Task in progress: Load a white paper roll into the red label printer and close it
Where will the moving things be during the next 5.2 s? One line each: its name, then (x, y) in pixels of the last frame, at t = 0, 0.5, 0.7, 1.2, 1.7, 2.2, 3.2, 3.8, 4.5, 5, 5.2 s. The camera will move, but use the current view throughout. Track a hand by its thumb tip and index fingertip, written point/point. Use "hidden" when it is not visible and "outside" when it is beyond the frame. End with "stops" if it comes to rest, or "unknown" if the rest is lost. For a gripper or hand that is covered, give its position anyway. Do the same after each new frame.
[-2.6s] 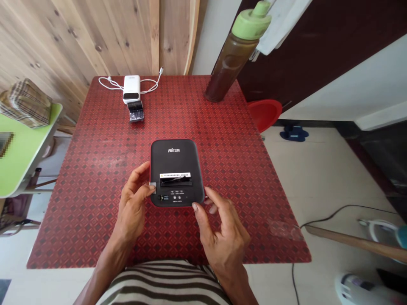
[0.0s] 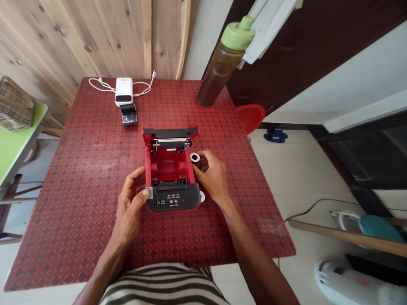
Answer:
white paper roll with black wrap: (202, 197) (202, 197) (202, 197) (238, 211) (173, 172) (168, 170) stops
right hand: (187, 162)/(192, 160) (204, 177)/(202, 164) (204, 203)/(203, 188) (222, 210)/(222, 198) (175, 176)/(166, 171) (175, 170)/(167, 173) (173, 169)/(167, 174) (169, 185)/(166, 195) (178, 177)/(175, 194) (165, 177)/(167, 185) (174, 178)/(170, 189)

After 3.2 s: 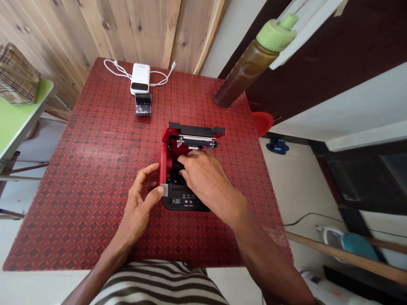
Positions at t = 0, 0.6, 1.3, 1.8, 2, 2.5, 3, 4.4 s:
left hand: (164, 184)/(161, 167) (163, 184)/(160, 166) (163, 183)/(160, 165) (163, 183)/(160, 165) (163, 183)/(161, 165) (163, 184)/(160, 166) (158, 168)/(156, 153) (174, 172)/(166, 152)
right hand: (186, 167)/(179, 171) (185, 184)/(180, 194) (194, 177)/(189, 194) (181, 175)/(182, 184) (190, 177)/(185, 188) (185, 178)/(189, 193) (198, 173)/(190, 182) (198, 190)/(196, 178)

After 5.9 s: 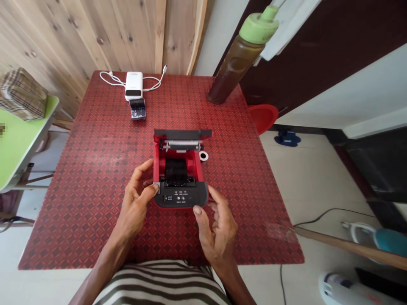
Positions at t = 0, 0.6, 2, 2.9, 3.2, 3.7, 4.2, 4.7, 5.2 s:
white paper roll with black wrap: (203, 158) (203, 158) (203, 158) (203, 158) (205, 157) (235, 165) (176, 166) stops
white paper roll with black wrap: (176, 168) (176, 160) (229, 186) (209, 187) stops
right hand: (198, 205)/(204, 187) (190, 156)/(182, 153) (222, 189)/(222, 182) (215, 171)/(212, 161) (199, 161)/(200, 157) (234, 177)/(223, 165) (181, 168)/(177, 165) (178, 166)/(176, 167) (179, 162)/(177, 168)

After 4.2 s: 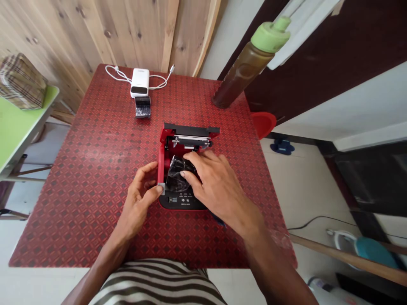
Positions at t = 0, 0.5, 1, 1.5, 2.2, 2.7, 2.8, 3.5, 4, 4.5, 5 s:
left hand: (163, 183)/(159, 164) (163, 183)/(159, 164) (163, 182)/(159, 164) (162, 183)/(159, 164) (161, 183)/(159, 164) (156, 160)/(155, 145) (157, 141)/(159, 129) (170, 171)/(163, 153) (171, 172)/(165, 153) (163, 185)/(159, 164) (165, 183)/(161, 163)
right hand: (185, 169)/(181, 166) (182, 167)/(179, 168) (183, 163)/(180, 168) (181, 177)/(175, 178) (184, 175)/(185, 190) (201, 179)/(190, 186) (204, 184)/(190, 189) (202, 192)/(192, 189) (196, 189)/(194, 175) (197, 205)/(211, 181) (194, 205)/(221, 179)

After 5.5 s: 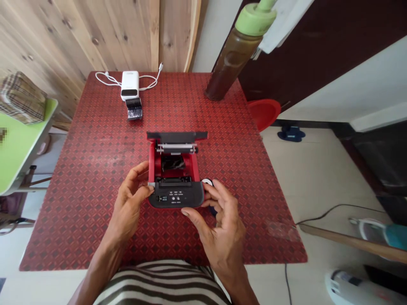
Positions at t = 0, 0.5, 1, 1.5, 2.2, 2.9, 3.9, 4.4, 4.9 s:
white paper roll with black wrap: (172, 162) (171, 161) (171, 165) (186, 162) (203, 156) stops
white paper roll with black wrap: (207, 184) (207, 184) (207, 184) (207, 184) (207, 184) (206, 186) (168, 166) (168, 166) (163, 165)
right hand: (186, 205)/(211, 179) (190, 161)/(177, 158) (172, 165)/(170, 167) (189, 164)/(189, 158) (196, 159)/(202, 158) (209, 188)/(203, 180) (175, 167)/(172, 169) (173, 164)/(173, 169) (173, 176)/(165, 180)

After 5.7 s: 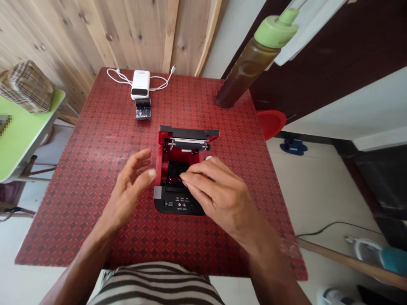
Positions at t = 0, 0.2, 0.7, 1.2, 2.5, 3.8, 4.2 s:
left hand: (155, 167)/(153, 152) (153, 124)/(164, 130) (165, 170)/(157, 150) (165, 175)/(161, 154) (158, 187)/(159, 166) stops
right hand: (187, 178)/(179, 186) (191, 189)/(182, 191) (189, 195)/(183, 194) (184, 193)/(184, 178) (194, 213)/(204, 195) (177, 170)/(174, 175) (177, 171)/(173, 171)

